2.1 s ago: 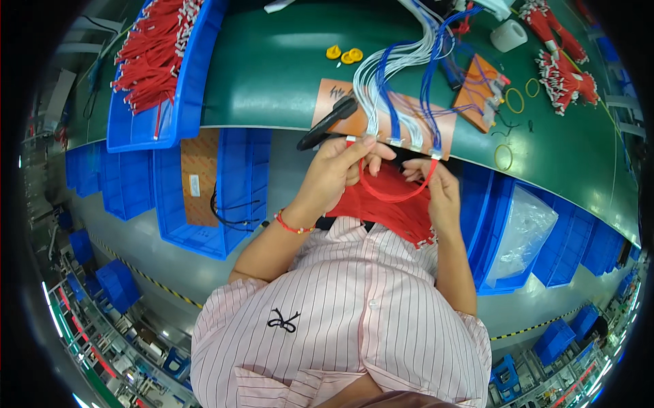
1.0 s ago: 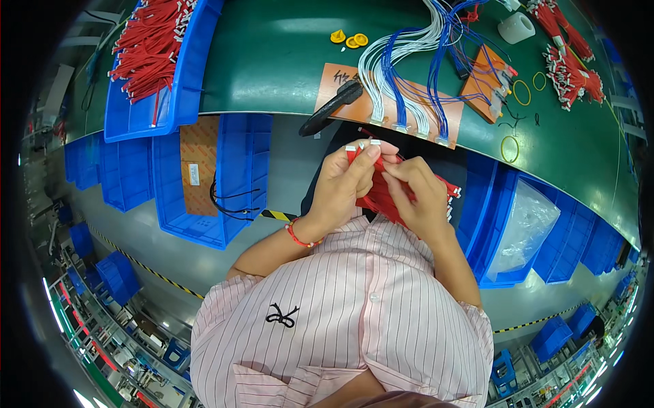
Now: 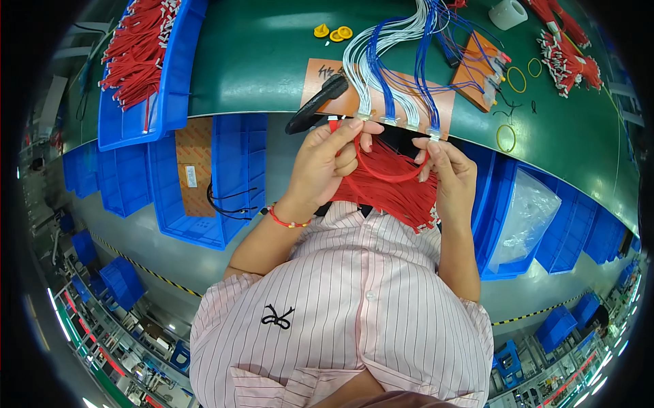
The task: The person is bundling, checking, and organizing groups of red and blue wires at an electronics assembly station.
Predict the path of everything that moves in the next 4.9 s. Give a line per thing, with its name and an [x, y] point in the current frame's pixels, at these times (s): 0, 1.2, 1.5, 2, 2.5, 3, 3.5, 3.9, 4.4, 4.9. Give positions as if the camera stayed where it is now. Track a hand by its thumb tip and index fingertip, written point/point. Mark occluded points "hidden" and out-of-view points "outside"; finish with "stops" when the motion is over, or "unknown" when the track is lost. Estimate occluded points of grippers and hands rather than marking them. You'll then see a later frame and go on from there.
red cable with white connectors: [392, 178] [398, 184] [399, 198] hidden hidden hidden hidden hidden hidden hidden
red cable with white connectors: hidden hidden hidden [383, 161] [411, 173] [391, 183] [394, 190] [395, 188] [395, 186] hidden
small bunch of red cables: hidden hidden hidden [342, 158] [340, 136] [333, 138] [324, 168] [344, 141] [345, 145] [336, 175]
left hand: [351, 122]/[376, 128] [368, 116]/[389, 140] [364, 144]/[370, 185] [358, 149]/[379, 147] [360, 126]/[375, 142] [349, 120]/[377, 130] [335, 133]/[365, 141] [361, 116]/[387, 135] [360, 125]/[368, 158] [362, 162]/[376, 165]
right hand: [433, 144]/[416, 142] [383, 139]/[381, 130] [385, 139]/[381, 136] [383, 172]/[386, 168] [468, 177]/[457, 171] [435, 145]/[417, 143] [440, 142]/[418, 141] [421, 149]/[411, 144] [387, 145]/[389, 139] [390, 162]/[379, 164]

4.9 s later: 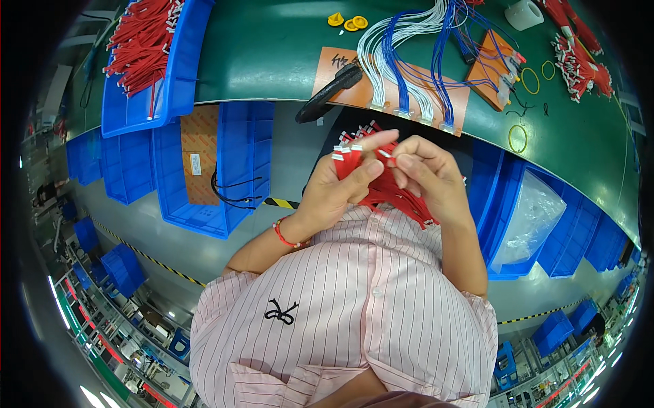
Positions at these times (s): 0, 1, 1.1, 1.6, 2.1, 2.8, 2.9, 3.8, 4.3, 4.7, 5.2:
red cable with white connectors: [389, 158] [398, 177] [400, 177] [402, 185] [407, 182] hidden hidden hidden hidden hidden hidden
red cable with white connectors: hidden hidden hidden hidden hidden [391, 160] [392, 163] [401, 177] [403, 184] [408, 182] hidden
small bunch of red cables: [346, 166] [346, 122] [343, 128] [333, 147] [362, 127] [352, 157] [351, 149] [343, 125] [338, 149] [363, 133] [364, 173]
left hand: [373, 154]/[387, 158] [368, 112]/[389, 123] [363, 112]/[389, 122] [348, 118]/[378, 128] [379, 108]/[402, 134] [373, 144]/[390, 151] [376, 137]/[392, 148] [361, 112]/[386, 120] [353, 117]/[380, 126] [378, 106]/[402, 131] [381, 162]/[383, 198]
right hand: [402, 156]/[391, 157] [444, 139]/[426, 137] [446, 138]/[427, 135] [453, 137]/[429, 132] [397, 143]/[400, 138] [402, 158]/[396, 163] [402, 165]/[396, 162] [446, 139]/[426, 137] [452, 138]/[429, 133] [391, 147]/[392, 138] [408, 153]/[404, 155]

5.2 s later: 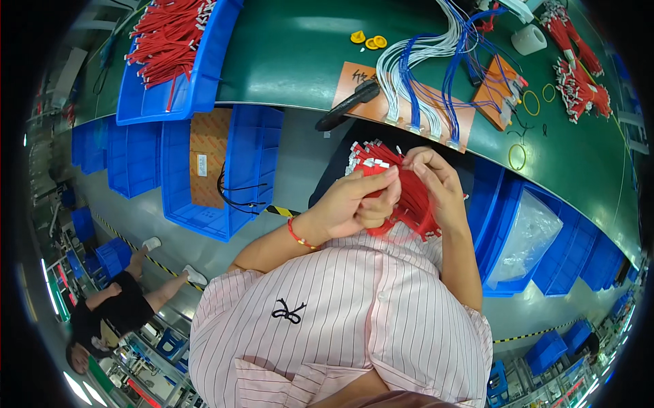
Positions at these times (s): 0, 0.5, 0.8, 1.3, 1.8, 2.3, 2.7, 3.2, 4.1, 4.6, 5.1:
red cable with white connectors: [411, 178] [405, 173] [429, 187] [407, 192] [412, 195] [410, 195] [416, 194] hidden hidden hidden hidden
red cable with white connectors: hidden hidden hidden hidden hidden hidden hidden [407, 170] [400, 194] [436, 182] [402, 174]
small bunch of red cables: [375, 182] [365, 161] [365, 146] [363, 136] [350, 159] [360, 142] [372, 147] [354, 171] [354, 154] [348, 154] [361, 166]
left hand: [391, 173]/[391, 207] [389, 152]/[402, 163] [387, 135]/[401, 152] [385, 127]/[402, 143] [367, 134]/[394, 146] [380, 124]/[403, 139] [392, 126]/[404, 156] [380, 164]/[393, 172] [377, 138]/[391, 137] [377, 144]/[395, 149] [379, 151]/[389, 141]
right hand: [415, 167]/[411, 169] [413, 182]/[411, 171] [469, 206]/[465, 200] [442, 163]/[425, 161] [455, 155]/[436, 153] [449, 160]/[432, 154] [392, 156]/[394, 149] [411, 172]/[415, 167] [419, 190]/[416, 180] [473, 176]/[458, 166] [400, 180]/[405, 178]

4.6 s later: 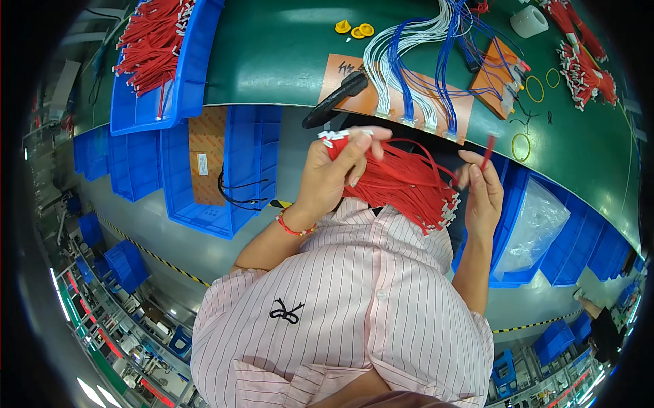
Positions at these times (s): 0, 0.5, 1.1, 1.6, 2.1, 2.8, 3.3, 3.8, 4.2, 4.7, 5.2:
red cable with white connectors: [434, 175] [398, 167] [421, 181] [401, 183] [406, 191] [410, 191] [414, 198] hidden hidden hidden hidden
red cable with white connectors: hidden hidden hidden hidden hidden hidden hidden [407, 164] [414, 173] [417, 164] [412, 189]
small bunch of red cables: [338, 151] [354, 162] [354, 131] [355, 129] [341, 156] [360, 142] [368, 160] [352, 164] [357, 140] [355, 128] [349, 155]
left hand: [368, 139]/[388, 143] [371, 145]/[383, 134] [377, 124]/[390, 138] [377, 121]/[391, 134] [355, 126]/[385, 132] [380, 118]/[403, 137] [388, 137]/[402, 169] [372, 151]/[397, 157] [377, 130]/[392, 144] [378, 120]/[394, 133] [368, 141]/[393, 145]
right hand: [474, 167]/[458, 157] [396, 174]/[402, 172] [463, 187]/[455, 178] [437, 162]/[422, 156] [453, 146]/[435, 145] [438, 156]/[426, 154] [382, 164]/[381, 155] [414, 168]/[414, 169] [447, 186]/[443, 178] [446, 172]/[448, 164] [469, 191]/[462, 179]

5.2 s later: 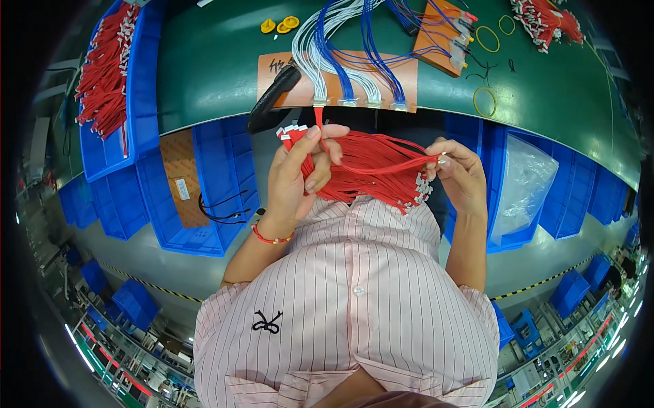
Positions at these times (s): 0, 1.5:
small bunch of red cables: [300, 151] [275, 150]
left hand: [316, 132]/[344, 130] [285, 129]/[307, 150]
right hand: [438, 160]/[428, 149] [407, 120]/[393, 122]

